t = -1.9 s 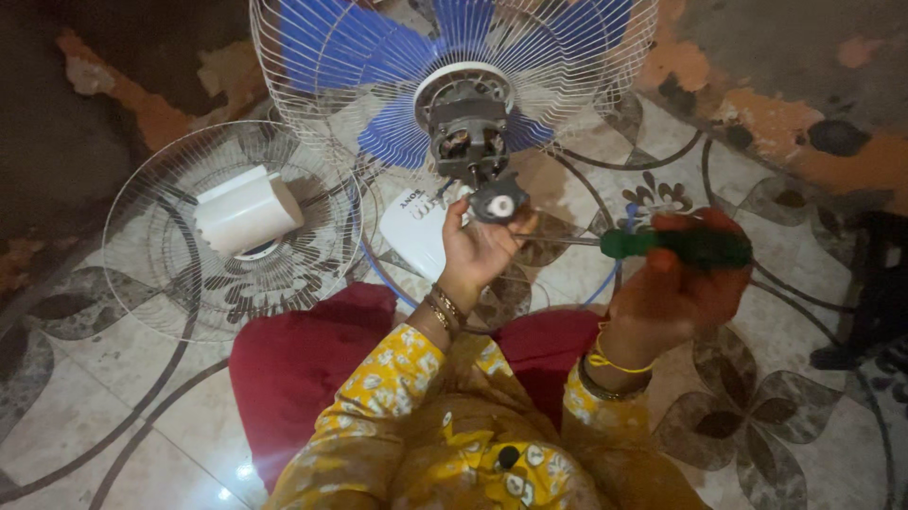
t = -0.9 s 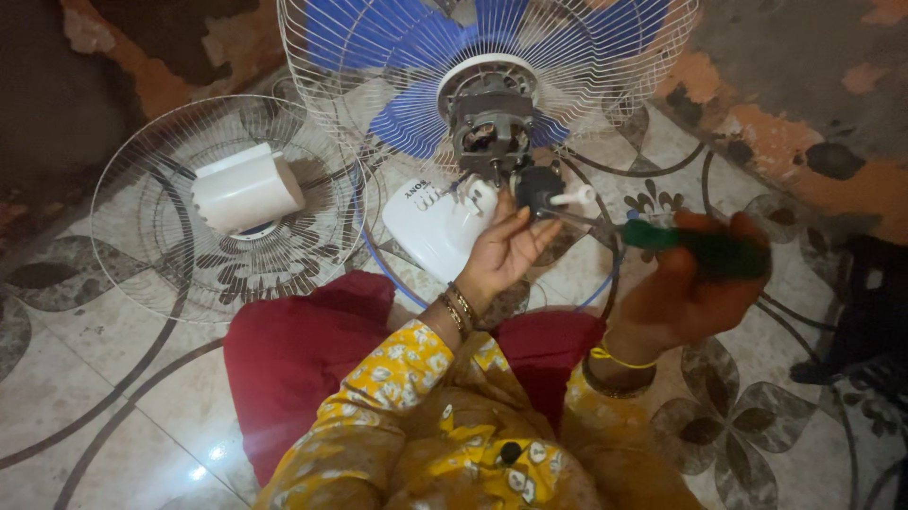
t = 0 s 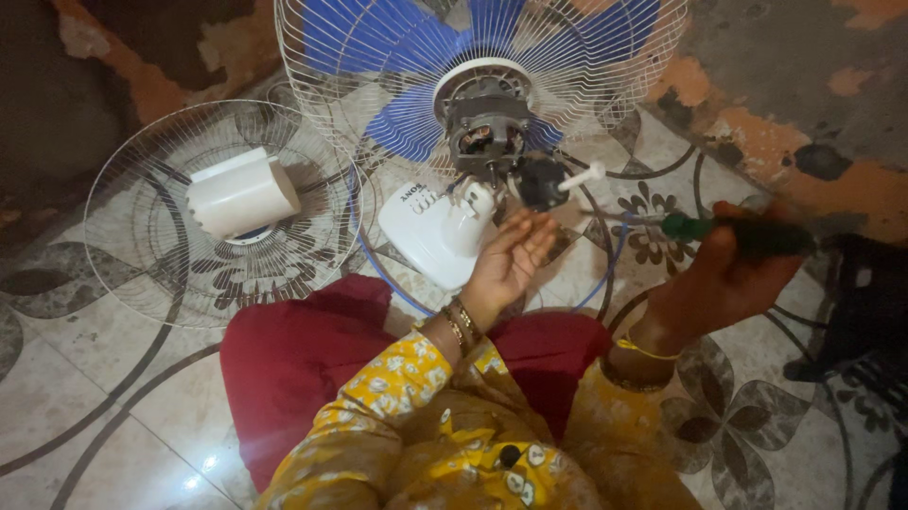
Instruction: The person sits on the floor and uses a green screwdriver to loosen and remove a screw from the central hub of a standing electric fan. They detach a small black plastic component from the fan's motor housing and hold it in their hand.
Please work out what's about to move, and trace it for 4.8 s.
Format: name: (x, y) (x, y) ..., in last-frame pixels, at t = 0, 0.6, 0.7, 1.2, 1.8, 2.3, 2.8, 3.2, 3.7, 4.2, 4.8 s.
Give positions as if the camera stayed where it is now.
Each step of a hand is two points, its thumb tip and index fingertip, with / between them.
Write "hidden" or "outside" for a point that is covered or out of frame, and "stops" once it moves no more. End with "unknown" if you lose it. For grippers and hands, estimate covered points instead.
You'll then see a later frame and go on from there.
green-handled screwdriver: (701, 229) (659, 231) (651, 221) (659, 206) (644, 202) (636, 200) (627, 195) (626, 224) (618, 205) (623, 176) (628, 169)
left hand: (525, 226)/(528, 213) (506, 205)/(514, 215) (509, 205)/(516, 210) (515, 202)/(523, 213) (501, 189)/(545, 204) (502, 192)/(544, 203) stops
right hand: (732, 233)/(777, 210) (690, 248)/(742, 219) (679, 237)/(735, 207) (693, 217)/(762, 187) (674, 205)/(733, 172) (662, 203)/(717, 168) (649, 195)/(741, 175) (687, 234)/(699, 201) (754, 193)/(672, 227) (706, 177)/(676, 144) (735, 171)/(695, 124)

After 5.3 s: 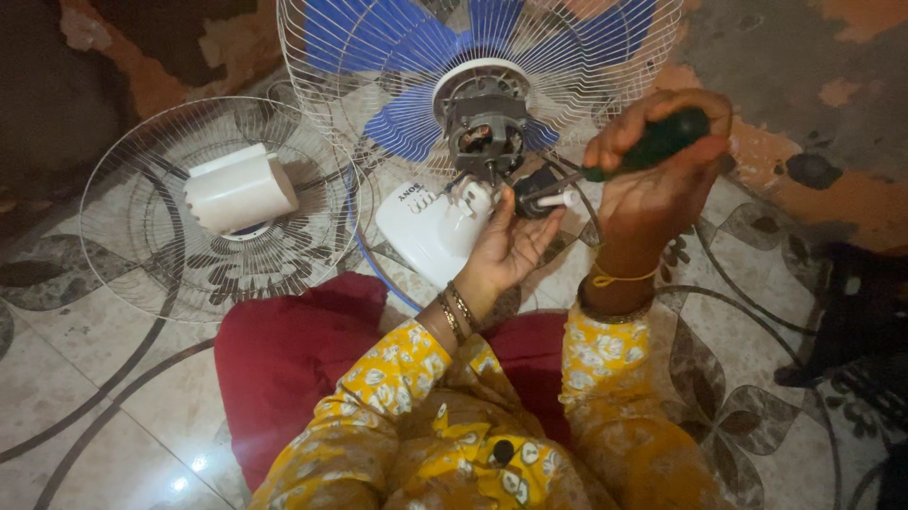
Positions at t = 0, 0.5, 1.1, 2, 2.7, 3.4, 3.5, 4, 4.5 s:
green-handled screwdriver: (619, 162) (621, 169) (627, 176) (622, 187) (630, 183) (632, 191) (632, 191) (623, 182) (618, 168)
right hand: (715, 152)/(658, 127) (698, 176)/(692, 123) (708, 172)/(707, 144) (693, 205)/(683, 165) (732, 198)/(710, 147) (756, 210)/(706, 160) (749, 194)/(703, 157) (712, 175)/(701, 134) (691, 171)/(673, 123)

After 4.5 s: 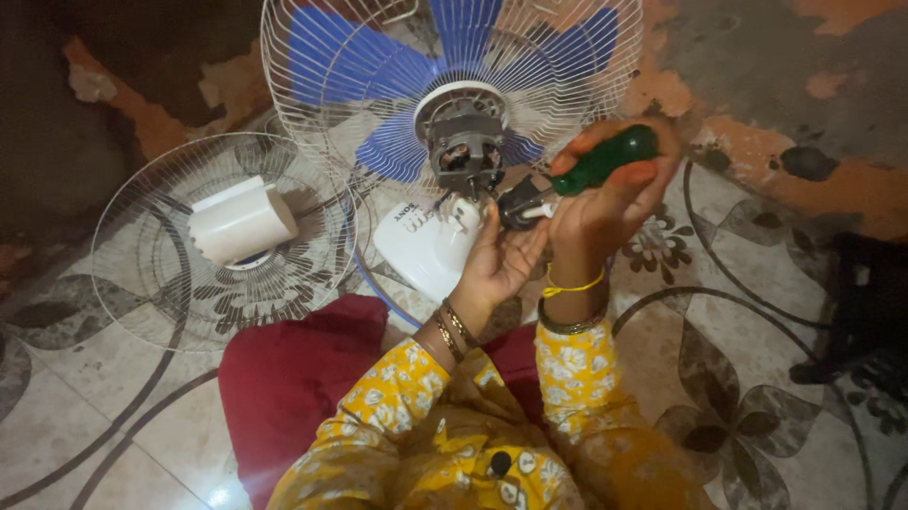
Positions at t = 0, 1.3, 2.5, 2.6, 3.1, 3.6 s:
right hand: (645, 173)/(631, 128) (631, 195)/(586, 148) (601, 207)/(571, 160) (603, 207)/(572, 159) (642, 194)/(587, 153) (626, 197)/(620, 156)

